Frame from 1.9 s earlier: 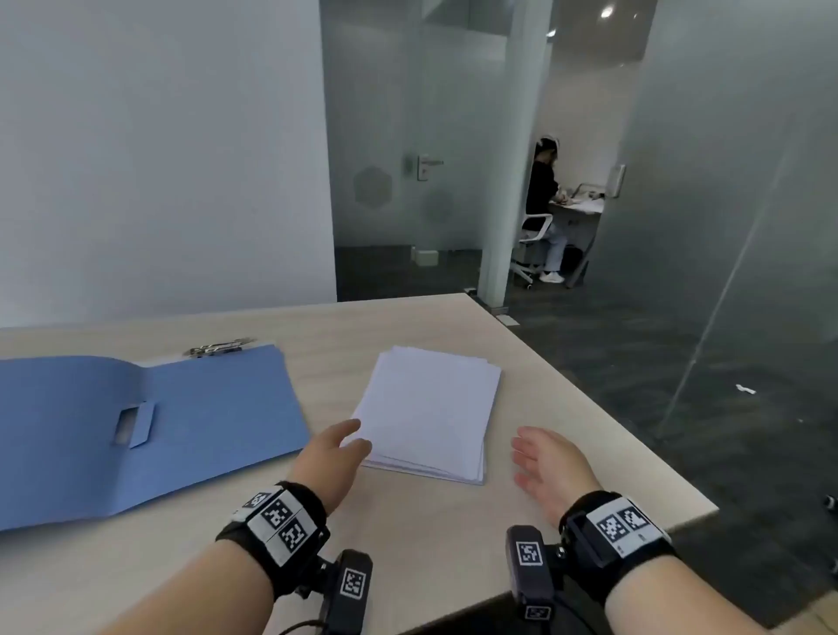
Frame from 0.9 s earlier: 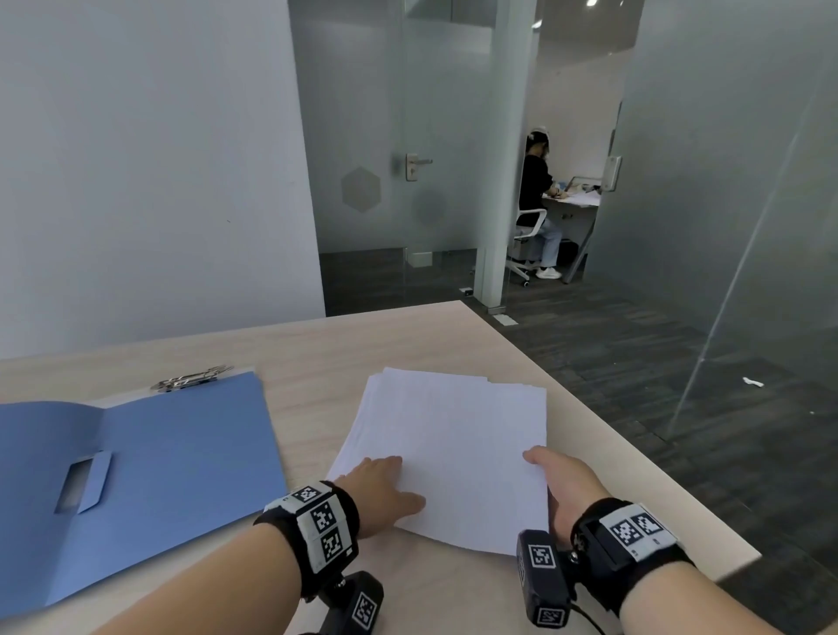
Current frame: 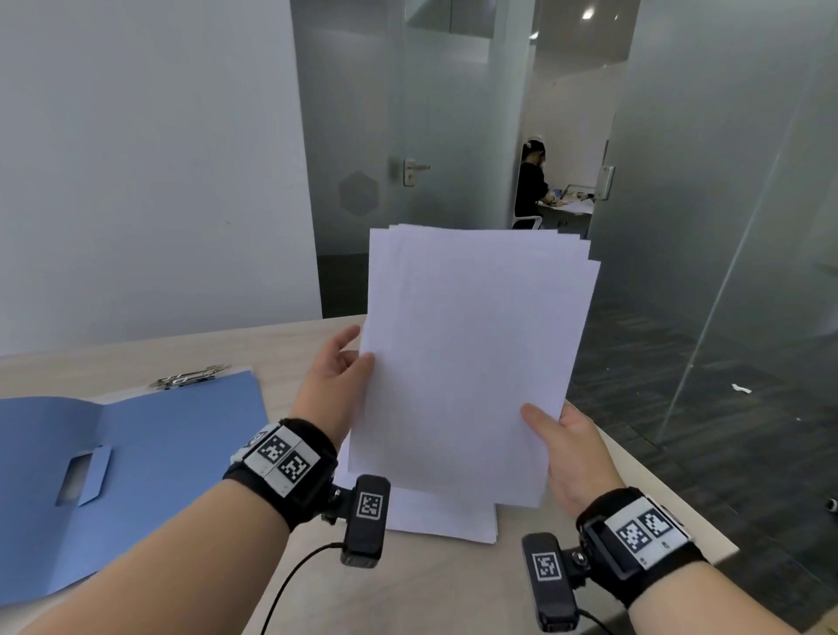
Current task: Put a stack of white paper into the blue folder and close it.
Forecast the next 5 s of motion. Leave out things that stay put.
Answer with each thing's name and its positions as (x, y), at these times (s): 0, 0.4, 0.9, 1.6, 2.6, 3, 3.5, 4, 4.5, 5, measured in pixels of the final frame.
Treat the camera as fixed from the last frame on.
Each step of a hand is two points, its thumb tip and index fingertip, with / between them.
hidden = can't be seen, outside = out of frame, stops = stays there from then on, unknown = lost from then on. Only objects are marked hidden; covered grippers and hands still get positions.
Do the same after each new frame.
stack of white paper: (469, 367) (461, 393) (439, 471) (450, 398) (208, 439) (149, 448) (149, 448) (166, 457) (165, 465) (220, 523)
blue folder: (96, 475) (96, 475) (96, 475) (96, 475) (96, 475) (96, 475) (85, 478) (99, 483) (89, 478) (208, 462)
left hand: (369, 355)/(359, 328) (387, 410)/(387, 377) (378, 442)/(388, 425) (380, 404)/(387, 385) outside outside outside/(0, 562) outside/(2, 544) outside/(41, 486) (100, 531)/(110, 500)
right hand: (526, 410)/(512, 397) (515, 440)/(504, 431) (503, 475)/(479, 460) (490, 430)/(479, 417) (276, 460)/(263, 457) (223, 459)/(217, 458) (223, 463)/(211, 464) (230, 475)/(222, 472) (232, 477)/(223, 475) (244, 467)/(239, 479)

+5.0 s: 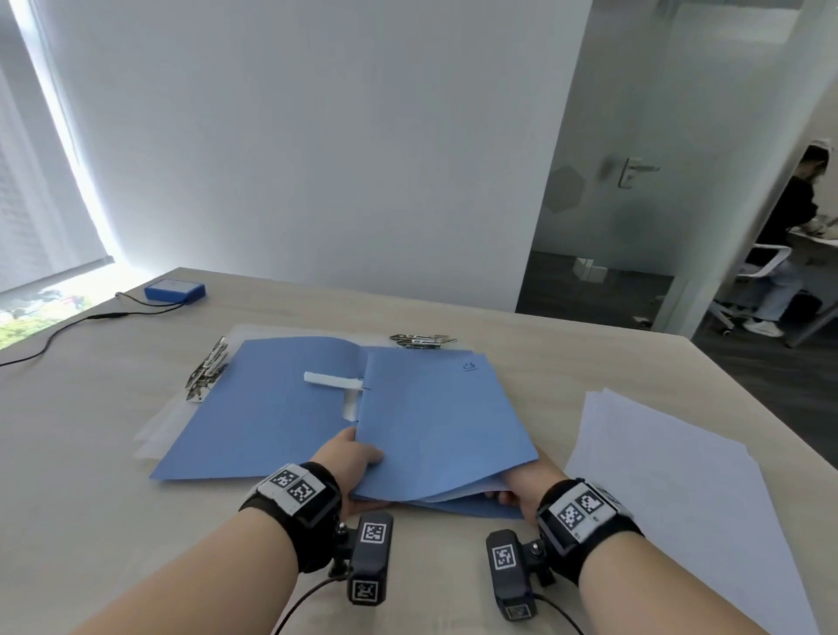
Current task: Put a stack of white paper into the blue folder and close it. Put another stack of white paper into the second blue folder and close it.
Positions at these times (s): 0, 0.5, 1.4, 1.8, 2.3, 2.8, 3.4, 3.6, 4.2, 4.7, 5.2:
stack of white paper: (681, 491) (681, 491) (681, 491) (681, 491) (681, 491) (681, 491) (681, 491) (681, 491) (707, 532) stops
blue folder: (439, 426) (431, 405) (665, 478) (687, 479) (644, 451) (607, 373) (618, 373) stops
small white spine clip: (333, 381) (387, 393) (486, 415) (521, 426) (508, 433) (522, 369) (499, 348) stops
left hand: (379, 457)/(384, 433) (370, 456)/(375, 415) (523, 422)/(492, 441) (574, 436)/(573, 425) (537, 420)/(544, 420) (536, 450)/(541, 458) (542, 469)/(559, 468) (592, 491)/(587, 471) (624, 549)/(617, 496) (632, 550)/(618, 499) (631, 544)/(618, 499)
right hand: (487, 448)/(483, 457) (518, 449)/(506, 442) (786, 535)/(757, 505) (824, 555)/(785, 513) (770, 525)/(746, 502) (675, 420)/(680, 406) (732, 452)/(718, 450) (802, 529)/(782, 521) (829, 589)/(802, 588) (835, 594)/(830, 596) (837, 595)/(825, 578)

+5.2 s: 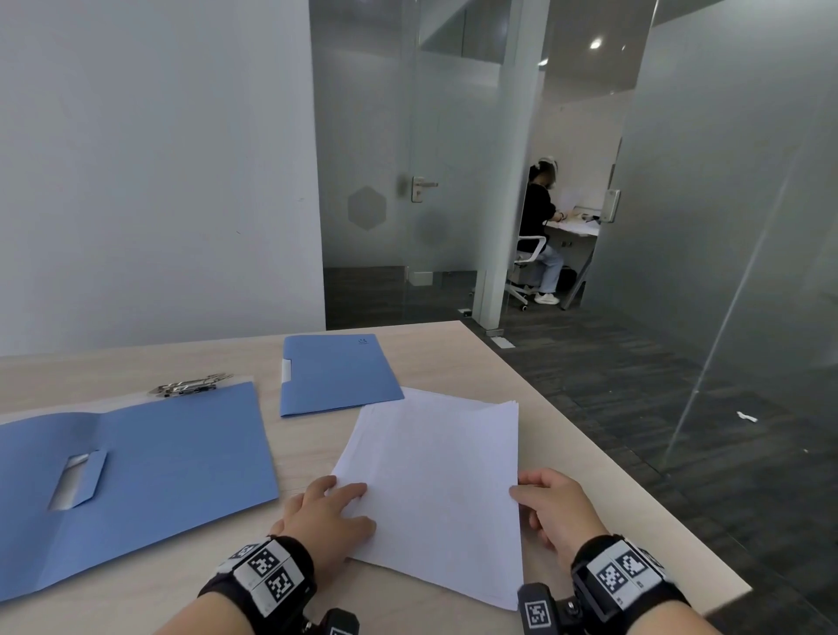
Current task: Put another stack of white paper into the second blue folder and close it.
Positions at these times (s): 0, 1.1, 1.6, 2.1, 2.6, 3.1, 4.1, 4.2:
stack of white paper: (439, 487) (475, 431) (406, 403) (264, 428) (168, 484) (144, 514) stops
blue folder: (85, 481) (85, 481) (85, 481) (79, 483) (67, 518) (75, 509) stops
left hand: (369, 522)/(369, 483) (389, 424)/(405, 419) (327, 432)/(347, 433) (80, 537)/(98, 520) outside outside outside outside
right hand: (517, 494)/(510, 485) (533, 466)/(518, 459) (484, 472)/(463, 453) (344, 473)/(323, 472) (256, 504)/(236, 503) (224, 531)/(205, 521) (226, 539)/(209, 524) (225, 541)/(208, 525)

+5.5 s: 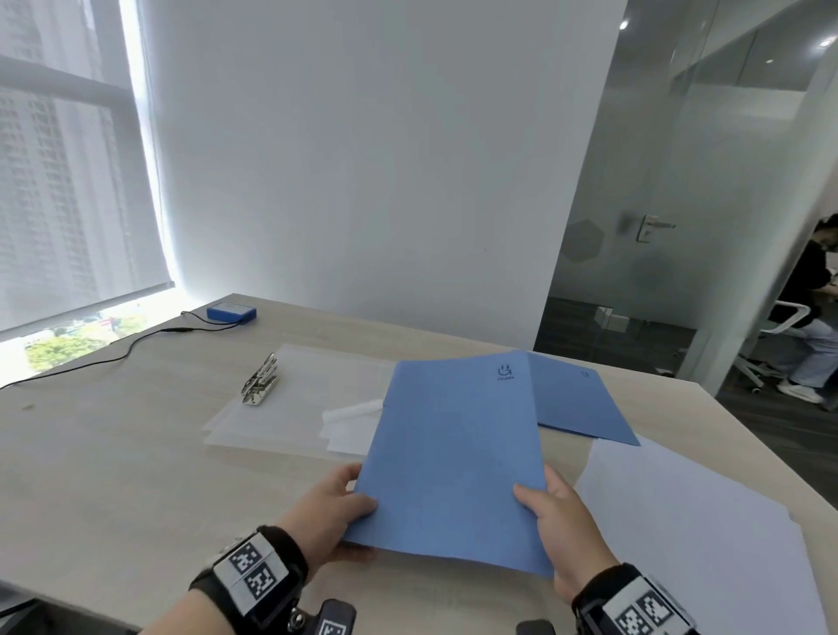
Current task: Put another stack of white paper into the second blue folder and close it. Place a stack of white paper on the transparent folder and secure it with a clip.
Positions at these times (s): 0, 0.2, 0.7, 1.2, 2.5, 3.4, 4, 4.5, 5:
stack of white paper: (700, 530) (700, 530) (700, 530) (700, 530) (700, 530) (708, 554) (735, 591) (751, 598) (754, 553)
blue folder: (456, 458) (467, 463) (478, 474) (471, 471) (609, 390) (650, 407) stops
small white spine clip: (352, 411) (352, 411) (360, 430) (368, 444) (522, 372) (517, 379) stops
left hand: (378, 508)/(386, 477) (351, 472)/(368, 468) (372, 426)/(361, 445) (389, 464)/(394, 446) (544, 394)/(544, 404) (627, 535)/(602, 510) (630, 583)/(655, 573) (658, 607)/(636, 547) (644, 494)/(620, 452)
right hand: (514, 491)/(500, 464) (531, 494)/(515, 469) (546, 502)/(528, 473) (535, 503)/(516, 472) (715, 527)/(695, 533) (835, 605)/(829, 592) outside outside outside

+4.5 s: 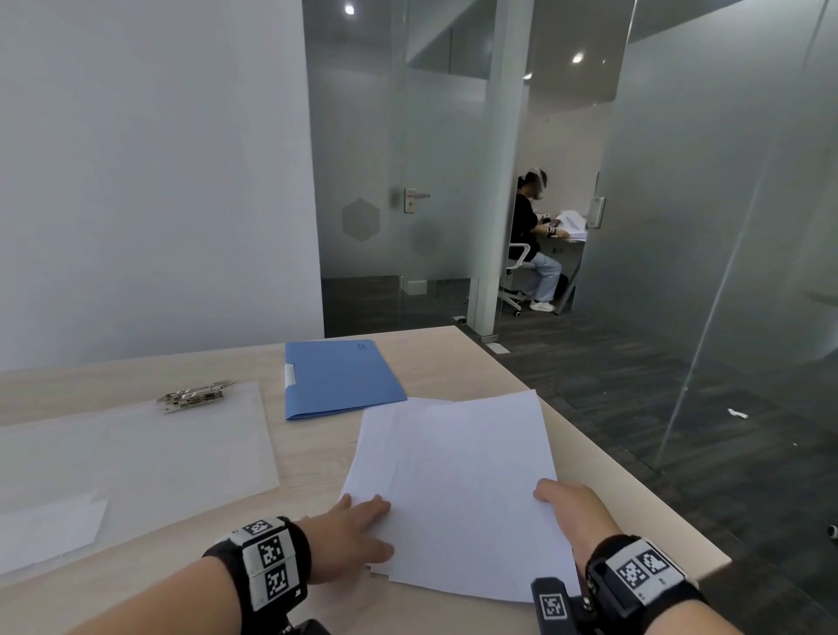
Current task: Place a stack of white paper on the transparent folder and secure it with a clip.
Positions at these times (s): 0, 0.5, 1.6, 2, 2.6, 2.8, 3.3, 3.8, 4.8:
stack of white paper: (469, 495) (464, 459) (458, 415) (393, 420) (278, 425) (236, 439) (15, 587) outside outside
transparent folder with metal clips: (118, 474) (118, 474) (118, 474) (118, 474) (2, 566) outside outside stops
left hand: (393, 549)/(387, 498) (372, 452)/(357, 419) (382, 426)/(399, 426) (242, 453)/(245, 458) (137, 588)/(156, 555) (56, 613)/(96, 584) outside outside outside
right hand: (540, 499)/(533, 507) (529, 478)/(512, 470) (504, 460)/(490, 448) (442, 458)/(429, 454) (325, 459)/(312, 454) (279, 473)/(268, 466) (116, 569)/(101, 570) (48, 622)/(35, 624) (102, 605)/(57, 602)

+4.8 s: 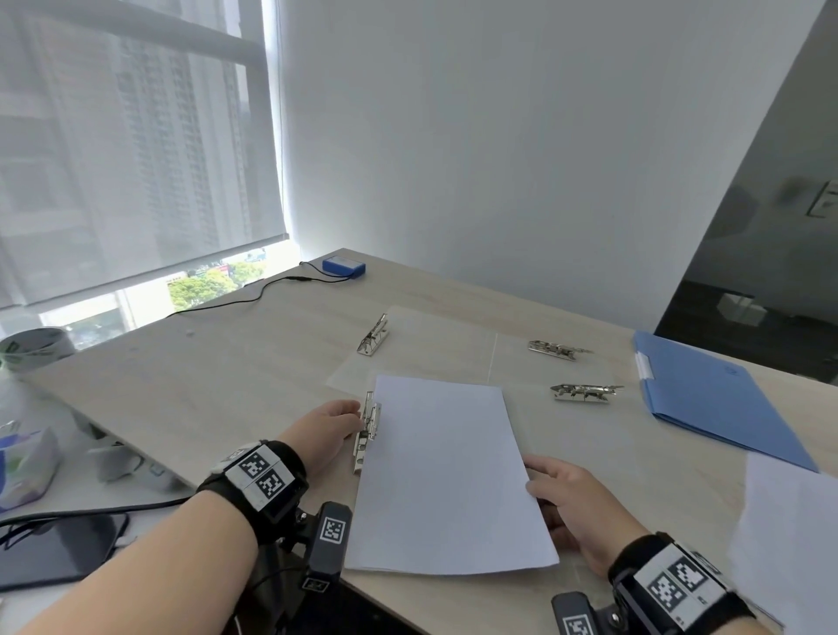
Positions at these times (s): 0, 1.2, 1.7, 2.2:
left hand: (364, 427)/(363, 409) (364, 430)/(363, 437) (372, 464)/(356, 429) (367, 430)/(351, 410)
right hand: (531, 491)/(502, 467) (527, 490)/(506, 461) (528, 490)/(505, 464) (543, 477)/(530, 461)

